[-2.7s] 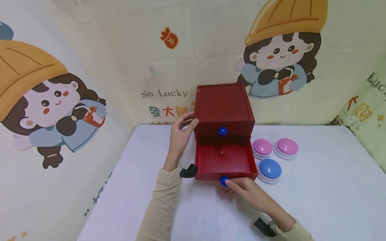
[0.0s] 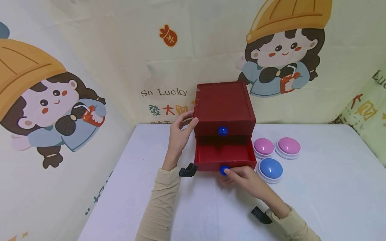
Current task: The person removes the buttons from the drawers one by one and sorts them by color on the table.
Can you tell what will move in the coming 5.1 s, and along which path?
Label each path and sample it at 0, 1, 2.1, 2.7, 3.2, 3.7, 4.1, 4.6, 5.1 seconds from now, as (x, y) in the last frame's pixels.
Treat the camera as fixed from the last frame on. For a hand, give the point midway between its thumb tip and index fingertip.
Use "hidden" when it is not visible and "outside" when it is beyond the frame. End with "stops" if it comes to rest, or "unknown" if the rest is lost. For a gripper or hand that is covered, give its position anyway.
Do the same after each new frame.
red drawer with blue knob: (225, 157) (224, 153) (224, 147) (224, 145) (224, 143) stops
right hand: (224, 177) (222, 168) (221, 158) (221, 154) (221, 151) (221, 148) (221, 147) (224, 150) (228, 153)

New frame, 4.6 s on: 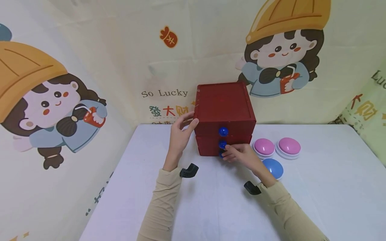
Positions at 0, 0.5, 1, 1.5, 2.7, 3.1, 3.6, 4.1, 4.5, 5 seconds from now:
red drawer with blue knob: (223, 151) (223, 151) (223, 151) (223, 151) (223, 152) (223, 153) (223, 155) (223, 158) stops
right hand: (225, 151) (228, 154) (227, 155) (223, 158) (222, 160) (223, 161) (222, 164) (222, 168) (222, 171) (223, 173)

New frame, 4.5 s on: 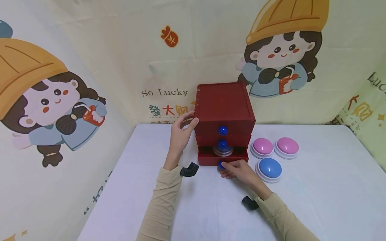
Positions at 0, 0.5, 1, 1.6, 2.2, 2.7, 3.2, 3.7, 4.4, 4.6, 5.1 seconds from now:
red drawer with blue knob: (223, 157) (223, 159) (223, 160) (224, 162) (224, 164) (224, 165) (225, 166) (225, 167) stops
right hand: (222, 170) (222, 172) (222, 175) (222, 178) (223, 181) (223, 184) (223, 186) (223, 187) (223, 191) stops

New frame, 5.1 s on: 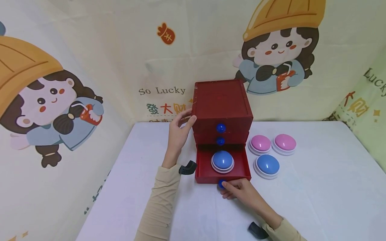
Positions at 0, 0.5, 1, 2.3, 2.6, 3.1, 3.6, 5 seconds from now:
right hand: (222, 189) (222, 191) (223, 190) (232, 188) (235, 185) (239, 177) (238, 167) (228, 160)

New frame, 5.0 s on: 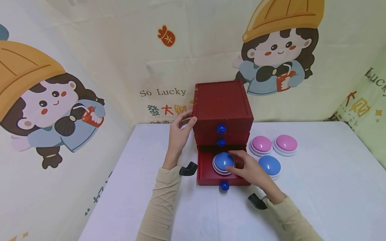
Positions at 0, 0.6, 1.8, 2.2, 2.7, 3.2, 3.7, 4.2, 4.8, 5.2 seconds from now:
blue button with white base: (224, 163) (224, 163) (224, 163) (223, 163) (223, 161) (226, 161) (230, 161) (236, 160) (247, 158) (254, 158)
right hand: (228, 161) (224, 161) (223, 162) (223, 161) (222, 161) (225, 161) (228, 162) (235, 161) (247, 159) (255, 159)

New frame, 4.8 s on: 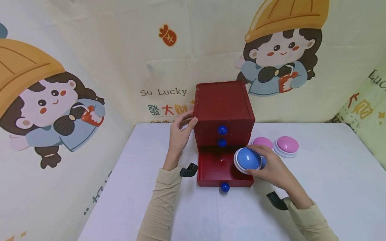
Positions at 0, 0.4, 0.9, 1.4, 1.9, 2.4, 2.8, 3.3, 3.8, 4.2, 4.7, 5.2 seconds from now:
blue button with white base: (248, 160) (255, 160) (265, 159) (275, 158) (283, 159) (288, 159) (294, 161) (297, 163) (297, 166) stops
right hand: (248, 160) (256, 160) (265, 158) (276, 158) (284, 160) (289, 160) (295, 160) (299, 163) (299, 166) stops

